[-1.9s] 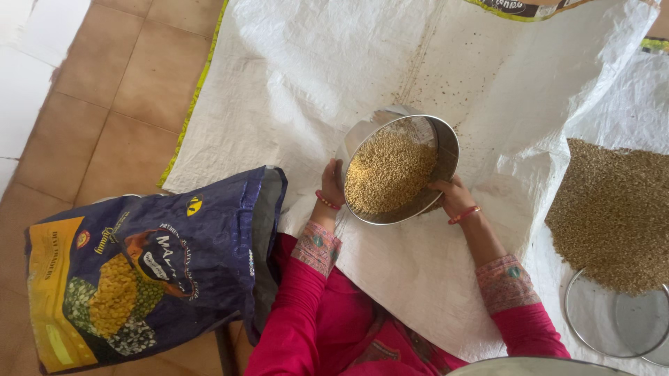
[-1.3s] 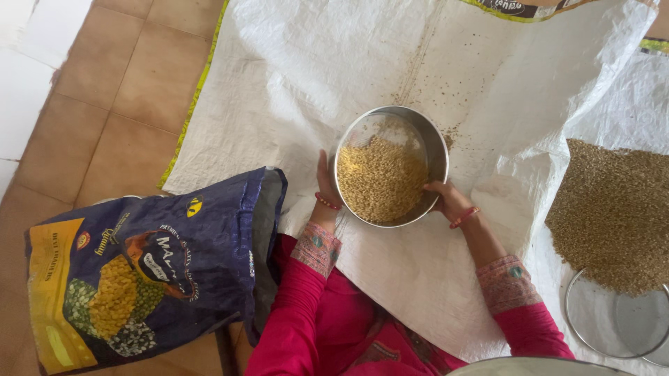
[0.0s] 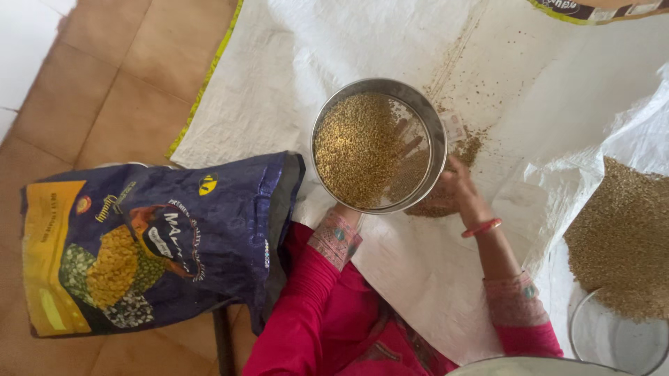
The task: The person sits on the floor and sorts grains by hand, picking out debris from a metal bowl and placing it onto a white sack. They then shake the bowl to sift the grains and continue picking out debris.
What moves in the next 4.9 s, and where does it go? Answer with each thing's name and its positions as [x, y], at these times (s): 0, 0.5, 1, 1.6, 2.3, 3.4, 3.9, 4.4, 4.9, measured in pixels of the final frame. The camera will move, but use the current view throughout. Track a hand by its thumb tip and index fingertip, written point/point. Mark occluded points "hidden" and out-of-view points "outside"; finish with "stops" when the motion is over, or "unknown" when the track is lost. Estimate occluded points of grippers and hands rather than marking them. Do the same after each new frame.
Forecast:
round metal sieve with grains: [378, 146] [408, 148] [405, 166] stops
left hand: [358, 135]/[374, 135] [326, 123]/[351, 118] [368, 137]/[368, 125] [370, 136]/[371, 125] [372, 136]/[372, 126] [374, 134]/[375, 129] stops
right hand: [456, 168]/[448, 149] [451, 179]/[454, 154] [460, 151]/[462, 144] [398, 206]/[391, 195] [383, 208]/[368, 198] [433, 160]/[438, 135] [386, 212]/[371, 201] [435, 159]/[439, 135] [388, 201]/[374, 190]

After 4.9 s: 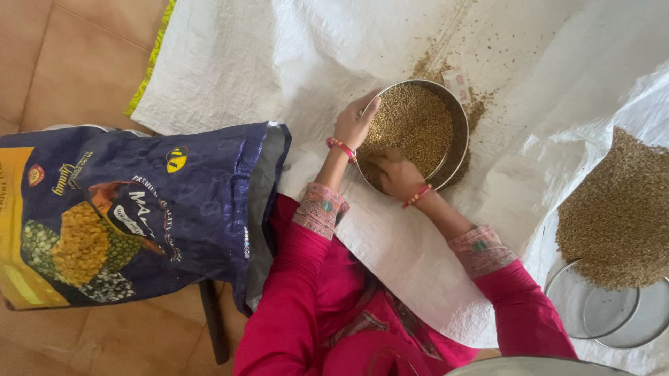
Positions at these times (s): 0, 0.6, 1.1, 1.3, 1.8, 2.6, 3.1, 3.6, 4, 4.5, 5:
right hand: [386, 173]/[372, 160] [441, 124]/[443, 101] [381, 178]/[363, 161] [393, 160]/[375, 144] [415, 137]/[416, 114] [435, 128]/[442, 102] [374, 174]/[359, 158] [433, 129]/[437, 103] [374, 171]/[362, 162] [435, 130]/[440, 103] [384, 172]/[365, 163]

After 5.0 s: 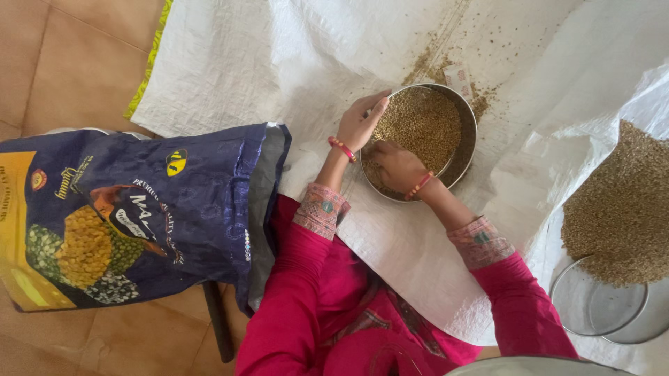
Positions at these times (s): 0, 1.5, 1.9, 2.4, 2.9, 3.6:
left hand: [385, 101]/[388, 93] [389, 110]/[388, 97] [391, 110]/[390, 96] [383, 107]/[384, 94] [376, 100]/[373, 87] [380, 102]/[378, 92]
right hand: [384, 168]/[365, 160] [421, 141]/[420, 121] [389, 174]/[374, 158] [434, 125]/[436, 109] [430, 166]/[420, 166] [382, 182]/[366, 173]

